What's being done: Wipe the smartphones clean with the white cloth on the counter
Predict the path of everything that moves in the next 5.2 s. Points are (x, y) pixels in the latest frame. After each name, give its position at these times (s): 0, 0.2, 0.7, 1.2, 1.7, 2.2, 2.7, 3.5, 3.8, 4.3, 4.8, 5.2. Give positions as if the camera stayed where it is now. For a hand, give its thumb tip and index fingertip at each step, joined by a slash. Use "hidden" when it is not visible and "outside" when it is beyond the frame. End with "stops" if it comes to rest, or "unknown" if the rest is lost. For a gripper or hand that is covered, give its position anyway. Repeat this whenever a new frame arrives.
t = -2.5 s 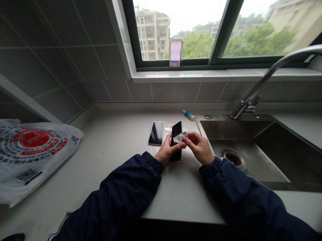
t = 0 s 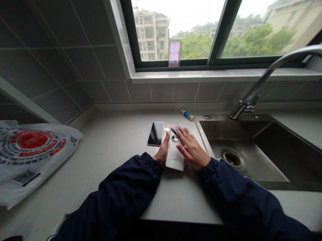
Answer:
white smartphone: (175, 149) (175, 151) (176, 151) (175, 149) (176, 153) (176, 153) (177, 153) (177, 155) (178, 155) (176, 153) (175, 151) (177, 154)
small white cloth: (176, 131) (178, 129) (177, 135) (175, 139) (177, 132) (177, 136) (179, 135) (177, 132) (176, 132) (177, 138) (173, 141) (176, 134)
left hand: (171, 131)/(186, 134) (169, 132)/(189, 140) (170, 131)/(187, 136) (166, 133)/(183, 140) (170, 133)/(189, 138) (169, 133)/(187, 138) (170, 133)/(187, 137) (172, 135)/(192, 143) (172, 135)/(189, 140) (167, 133)/(187, 136) (164, 132)/(182, 136) (168, 134)/(189, 143)
right hand: (177, 146)/(177, 130) (178, 146)/(178, 129) (174, 153)/(171, 135) (172, 159)/(165, 146) (175, 150)/(173, 133) (177, 148)/(172, 137) (175, 151)/(170, 137) (178, 144)/(177, 131) (176, 148)/(175, 132) (175, 155)/(168, 142) (176, 153)/(169, 145) (178, 146)/(174, 135)

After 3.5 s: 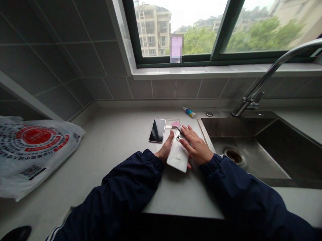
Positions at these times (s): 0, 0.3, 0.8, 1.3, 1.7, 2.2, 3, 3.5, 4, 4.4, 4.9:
small white cloth: (179, 129) (178, 129) (178, 134) (175, 138) (178, 131) (178, 136) (180, 133) (179, 135) (178, 131) (180, 134) (178, 132)
left hand: (174, 131)/(194, 140) (174, 131)/(191, 137) (168, 130)/(188, 133) (166, 129)/(184, 132) (169, 131)/(191, 140) (169, 130)/(188, 134) (171, 131)/(190, 135) (170, 130)/(189, 134) (171, 130)/(190, 137) (170, 130)/(189, 134) (170, 131)/(190, 139)
right hand: (180, 141)/(179, 127) (178, 145)/(177, 129) (176, 152)/(170, 138) (178, 150)/(171, 142) (179, 142)/(176, 132) (177, 150)/(172, 137) (177, 150)/(172, 134) (176, 152)/(171, 138) (178, 144)/(175, 132) (176, 151)/(169, 139) (179, 143)/(175, 133)

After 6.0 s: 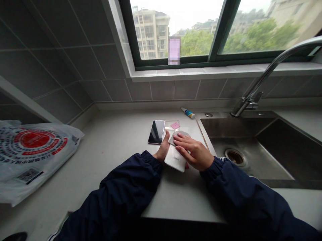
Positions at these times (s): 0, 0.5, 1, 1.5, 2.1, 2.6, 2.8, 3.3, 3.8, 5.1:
white smartphone: (177, 152) (178, 154) (178, 153) (176, 149) (174, 146) (174, 145) (175, 147) (172, 144) (176, 145) (178, 151)
small white cloth: (177, 138) (178, 132) (178, 130) (177, 133) (172, 145) (174, 140) (176, 133) (170, 148) (168, 146) (178, 134)
left hand: (168, 131)/(189, 136) (171, 133)/(191, 141) (171, 133)/(192, 141) (167, 131)/(190, 139) (164, 130)/(184, 134) (163, 131)/(185, 136) (163, 131)/(187, 136) (160, 130)/(182, 133) (162, 130)/(185, 136) (168, 131)/(187, 133)
right hand: (177, 148)/(170, 141) (177, 145)/(175, 133) (180, 141)/(179, 131) (181, 141)/(176, 137) (177, 155)/(170, 155) (181, 144)/(174, 146) (182, 139)/(175, 137) (180, 154)/(172, 154) (175, 163)/(166, 152) (177, 150)/(170, 139)

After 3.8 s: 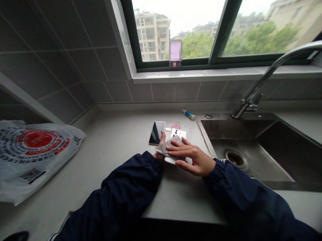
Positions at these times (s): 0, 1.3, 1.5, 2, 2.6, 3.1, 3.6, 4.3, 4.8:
white smartphone: (176, 146) (178, 152) (178, 152) (178, 152) (178, 151) (178, 151) (178, 151) (177, 154) (178, 154)
small white cloth: (169, 147) (179, 135) (179, 135) (179, 135) (179, 136) (177, 133) stops
left hand: (163, 131)/(185, 137) (169, 132)/(188, 135) (170, 131)/(188, 135) (172, 132)/(189, 137) (171, 132)/(188, 136) (172, 133)/(189, 136) (170, 132)/(189, 138) (171, 133)/(195, 145) (171, 133)/(194, 144)
right hand: (176, 164)/(166, 153) (178, 151)/(171, 140) (178, 150)/(171, 140) (178, 149)/(171, 140) (178, 148)/(170, 140) (179, 146)/(173, 135) (179, 146)/(173, 136) (180, 142)/(176, 133) (180, 143)/(176, 133)

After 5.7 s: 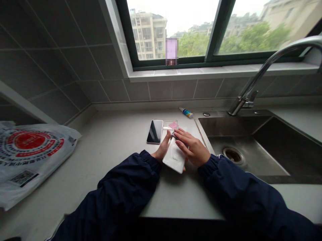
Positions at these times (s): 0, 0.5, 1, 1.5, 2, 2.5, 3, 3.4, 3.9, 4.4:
white smartphone: (175, 153) (175, 154) (175, 154) (175, 153) (175, 153) (175, 153) (174, 151) (175, 149) (174, 146) (173, 145)
small white cloth: (176, 132) (176, 132) (176, 133) (176, 135) (175, 134) (176, 131) (176, 131) (176, 133) (171, 137) (171, 141)
left hand: (169, 132)/(190, 143) (170, 131)/(192, 144) (170, 132)/(191, 143) (167, 130)/(187, 137) (169, 131)/(189, 141) (170, 132)/(192, 141) (166, 131)/(191, 142) (164, 131)/(189, 140) (163, 129)/(184, 135) (163, 129)/(183, 137)
right hand: (176, 143)/(172, 133) (178, 140)/(173, 131) (176, 143)/(171, 133) (175, 147)/(166, 143) (175, 145)/(169, 137) (177, 141)/(173, 132) (179, 139)/(176, 132) (180, 139)/(175, 137) (174, 150)/(167, 141) (172, 156)/(164, 148)

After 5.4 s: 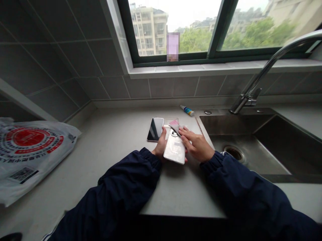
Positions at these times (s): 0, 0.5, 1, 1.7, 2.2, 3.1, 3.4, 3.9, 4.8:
white smartphone: (176, 145) (175, 141) (177, 146) (177, 150) (177, 155) (176, 155) (175, 154) (177, 153) (176, 150)
small white cloth: (177, 129) (172, 147) (173, 140) (176, 131) (177, 132) (176, 137) (174, 137) (177, 133) (177, 131)
left hand: (164, 128)/(188, 133) (162, 127)/(184, 131) (165, 128)/(184, 133) (168, 130)/(190, 137) (171, 131)/(192, 138) (170, 130)/(185, 133) (170, 129)/(187, 134) (172, 129)/(191, 136) (168, 128)/(192, 141)
right hand: (182, 137)/(176, 131) (178, 150)/(170, 152) (173, 152)/(166, 139) (178, 139)/(176, 127) (177, 141)/(174, 127) (175, 148)/(168, 141) (175, 145)/(169, 136) (177, 140)/(174, 128) (183, 133)/(180, 128)

